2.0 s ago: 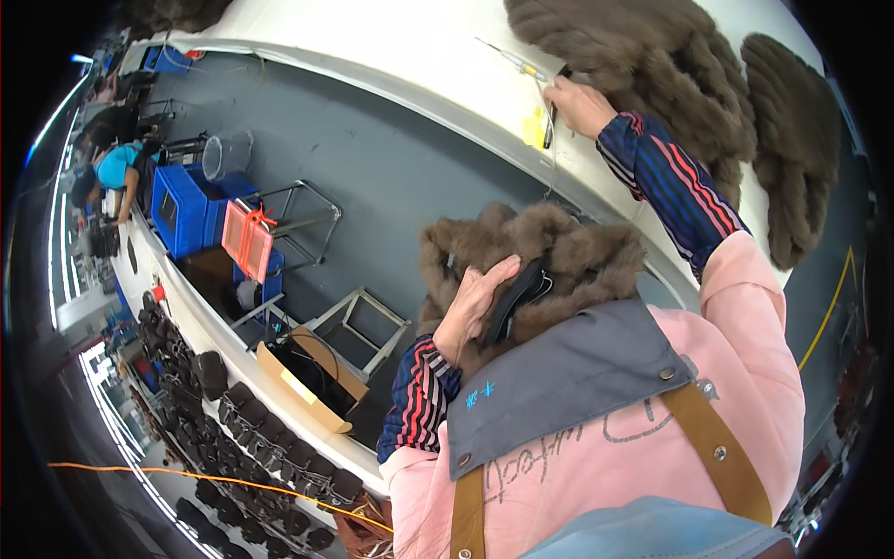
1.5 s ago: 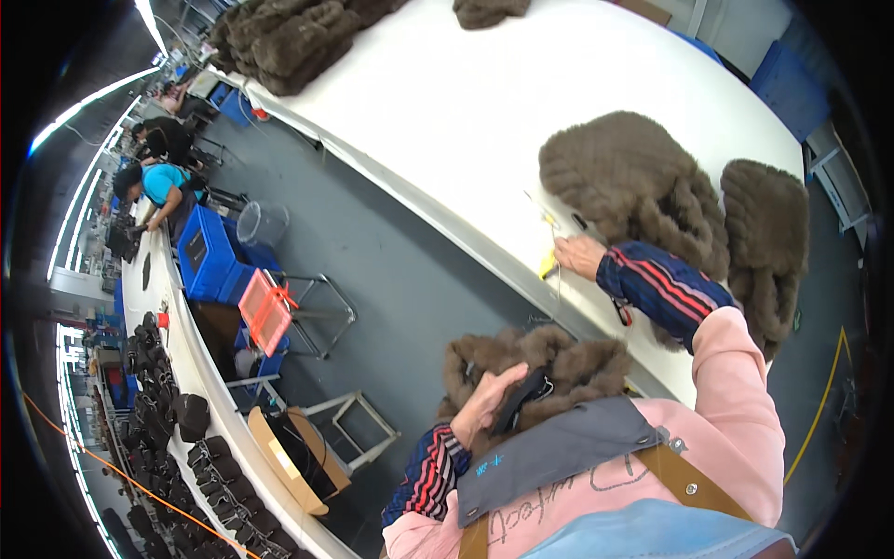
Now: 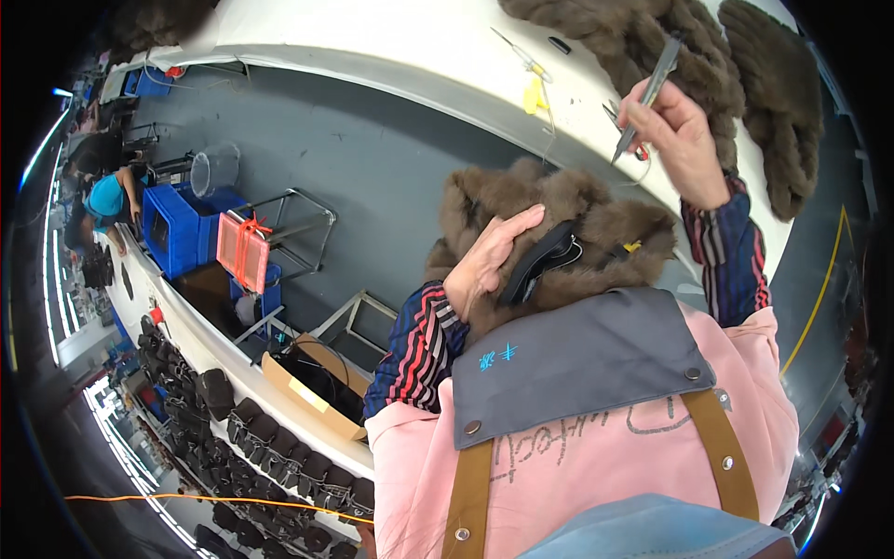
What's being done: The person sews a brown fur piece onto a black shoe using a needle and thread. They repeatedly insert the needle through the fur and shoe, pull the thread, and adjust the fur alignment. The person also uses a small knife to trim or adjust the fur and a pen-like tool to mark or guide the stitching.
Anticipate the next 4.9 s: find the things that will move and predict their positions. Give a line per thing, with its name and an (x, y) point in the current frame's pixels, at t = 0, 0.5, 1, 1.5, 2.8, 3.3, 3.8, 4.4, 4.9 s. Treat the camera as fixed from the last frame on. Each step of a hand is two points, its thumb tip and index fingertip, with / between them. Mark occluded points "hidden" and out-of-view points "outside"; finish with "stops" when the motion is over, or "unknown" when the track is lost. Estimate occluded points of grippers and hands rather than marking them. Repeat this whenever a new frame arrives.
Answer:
brown fur handbag: (552, 240) (549, 231) (550, 228) (548, 228) (551, 221) (553, 219) (560, 217) (563, 220) (566, 224)
dark gray marker pen: (644, 101) (625, 174) (617, 172) (614, 174) (619, 164) (622, 159) (625, 163) (628, 168) (632, 171)
left hand: (515, 269)/(543, 217) (561, 205)/(574, 215) (565, 203)/(578, 204) (561, 224)/(568, 201) (552, 251)/(567, 195) (557, 218)/(569, 185) (547, 241)/(573, 191) (563, 238)/(584, 195) (572, 228)/(588, 197)
right hand: (631, 105)/(625, 99) (602, 193)/(602, 188) (594, 197)/(596, 193) (591, 200)/(593, 194) (598, 187)/(600, 182) (601, 180)/(604, 177) (603, 182)/(605, 177) (605, 188)/(608, 183) (607, 189)/(610, 186)

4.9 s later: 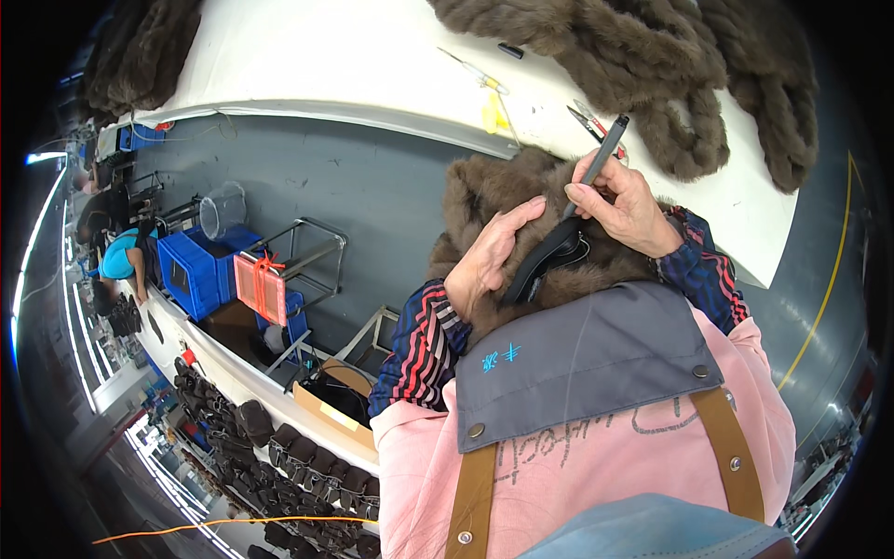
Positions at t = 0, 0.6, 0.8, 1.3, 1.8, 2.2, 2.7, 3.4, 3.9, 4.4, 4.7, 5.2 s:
brown fur handbag: (534, 235) (533, 239) (534, 238) (534, 241) (536, 240) (536, 243) (547, 239) (500, 261) (504, 261) (508, 261) (508, 261) (498, 260)
dark gray marker pen: (596, 166) (598, 168) (603, 165) (594, 171) (604, 168) (599, 172) (729, 110) (554, 96) (549, 84) (543, 83) (535, 78) (513, 74)
left hand: (538, 240)/(555, 201) (502, 274)/(544, 195) (487, 292)/(540, 204) (538, 221)/(556, 206) (489, 292)/(545, 204) (528, 249)/(563, 215) (506, 205)/(536, 209) (451, 243)/(480, 238) (456, 245)/(481, 239) (462, 242)/(490, 237) (466, 244)/(494, 238) (447, 237)/(480, 225)
right hand: (573, 190)/(576, 186) (574, 190)/(577, 183) (578, 183)/(582, 178) (568, 194)/(572, 189) (579, 183)/(580, 180) (574, 190)/(575, 186) (692, 114)/(694, 101) (557, 105)/(546, 84) (562, 103)/(541, 77) (561, 104)/(534, 78) (554, 98)/(527, 70) (556, 92)/(535, 66)

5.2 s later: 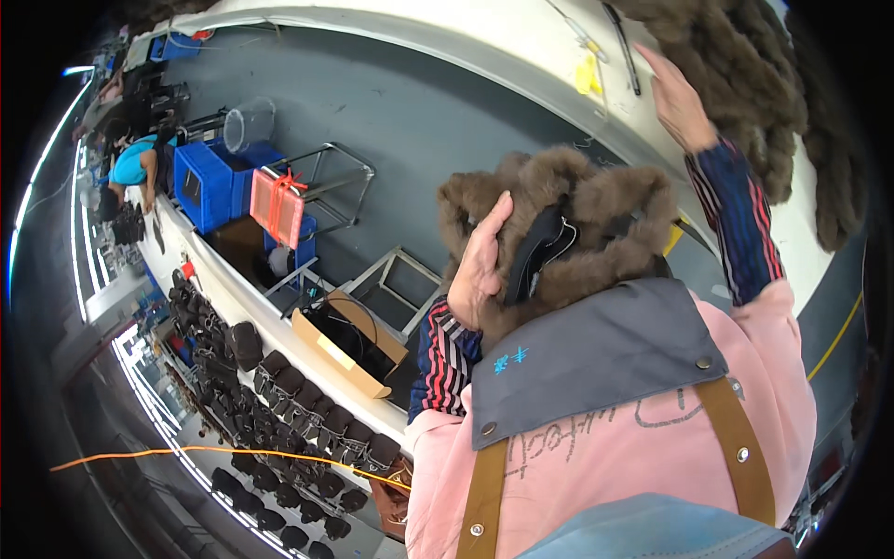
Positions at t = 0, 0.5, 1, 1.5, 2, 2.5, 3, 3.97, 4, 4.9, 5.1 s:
brown fur handbag: (553, 232) (437, 147) (487, 184) (475, 196) (468, 197) (458, 221) (504, 239) (471, 205) (471, 204) (467, 209) (462, 200)
left hand: (506, 192)/(541, 190) (408, 192)/(420, 156) (432, 228)/(461, 212) (430, 207)/(411, 171) (444, 203)/(446, 183) (442, 242)/(425, 209) (448, 210)/(468, 198) (478, 226)/(432, 182) (478, 229)/(425, 187) (426, 175)/(448, 187) (459, 209)/(403, 162)
right hand: (654, 80)/(640, 47) (498, 176)/(507, 129) (529, 117)/(530, 116) (536, 130)/(519, 104) (516, 171)/(500, 114) (485, 170)/(486, 173) (523, 135)/(527, 166) (441, 198)/(435, 136) (441, 190)/(439, 132) (456, 219)/(451, 181) (446, 169)/(443, 150)

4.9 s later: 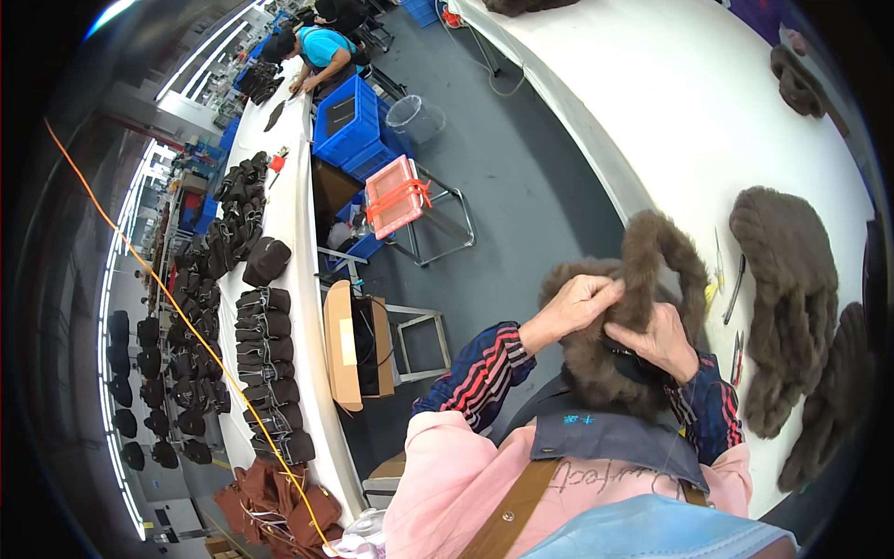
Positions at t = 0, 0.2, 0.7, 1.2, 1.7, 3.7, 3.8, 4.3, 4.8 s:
brown fur handbag: (622, 328) (627, 321) (629, 348) (627, 336) (608, 333) (780, 300) (805, 307) hidden (853, 371)
left hand: (622, 291)/(614, 307) (628, 325)/(614, 273) (624, 314)/(628, 312) (650, 333)/(623, 333) (591, 319)/(585, 312) (740, 372)/(755, 378) (760, 387)/(771, 405) unknown
right hand: (615, 329)/(621, 306) (634, 297)/(632, 285) (647, 290)/(633, 320) (656, 302)/(650, 309) (651, 355)/(650, 333) (761, 361)/(782, 332) (789, 374)/(809, 347) unknown

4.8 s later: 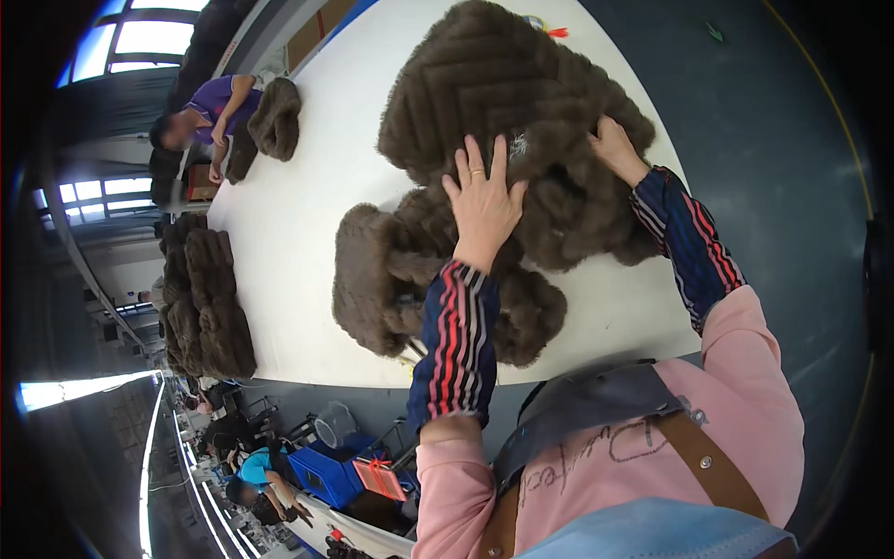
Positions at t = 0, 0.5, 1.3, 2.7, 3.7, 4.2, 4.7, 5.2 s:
brown fur handbag: (506, 119) (281, 363) stops
brown fur handbag: (405, 273) (405, 273) (363, 281) (333, 368) (331, 371) (329, 363) (333, 363) (326, 369)
small yellow sticker: hidden hidden (372, 306) hidden (330, 394) (431, 375) (444, 367) hidden
left hand: (519, 180)/(499, 137) (405, 316)/(387, 294) (335, 284)/(345, 273) (307, 349)/(318, 341) (301, 362)/(313, 351) (292, 359)/(307, 348) (300, 360)/(312, 350) (314, 365)/(313, 359)
right hand: (587, 132)/(601, 129) (646, 148)/(641, 134) (477, 335)/(472, 327) (357, 401)/(343, 395) (337, 400)/(343, 399) (431, 377)/(439, 384) (444, 373)/(461, 378) (321, 349)/(285, 329)

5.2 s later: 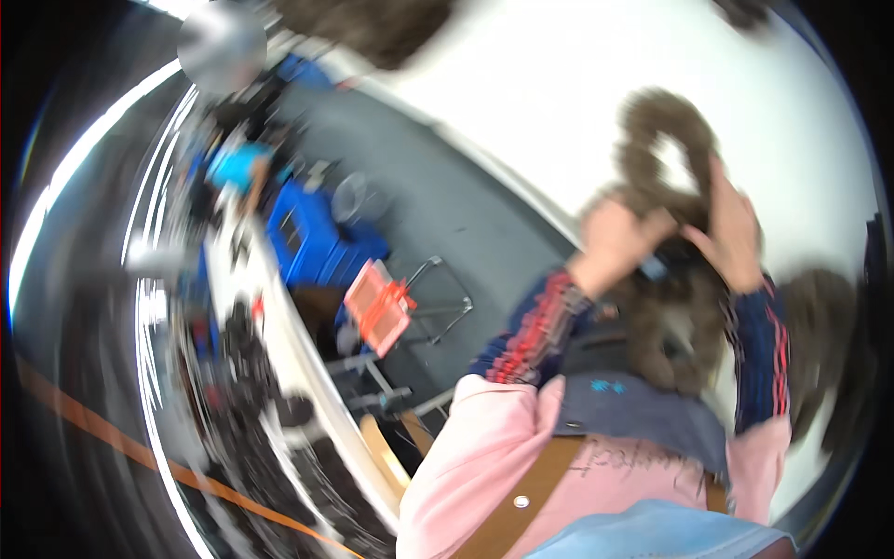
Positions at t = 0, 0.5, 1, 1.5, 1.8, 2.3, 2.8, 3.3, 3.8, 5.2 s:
brown fur handbag: (668, 252) (652, 244) (671, 290) (671, 298) (657, 307) (661, 325) (670, 329) (669, 329) (693, 320) (703, 318)
left hand: (656, 224)/(632, 202) (595, 248)/(584, 215) (625, 288)/(626, 264) (624, 247)/(634, 245) (628, 265)/(627, 256) (660, 316)/(627, 301) (660, 303)/(639, 325) (665, 342)/(636, 308) (669, 319)/(671, 305) (665, 322)/(670, 323)
right hand: (691, 226)/(715, 154) (711, 188)/(707, 167) (752, 224)/(742, 208) (663, 304)/(682, 253) (651, 292)/(682, 283) (657, 269)/(674, 296) (659, 335)/(683, 312) (662, 291)/(674, 314) (689, 373)/(701, 353) (748, 413)/(755, 396)

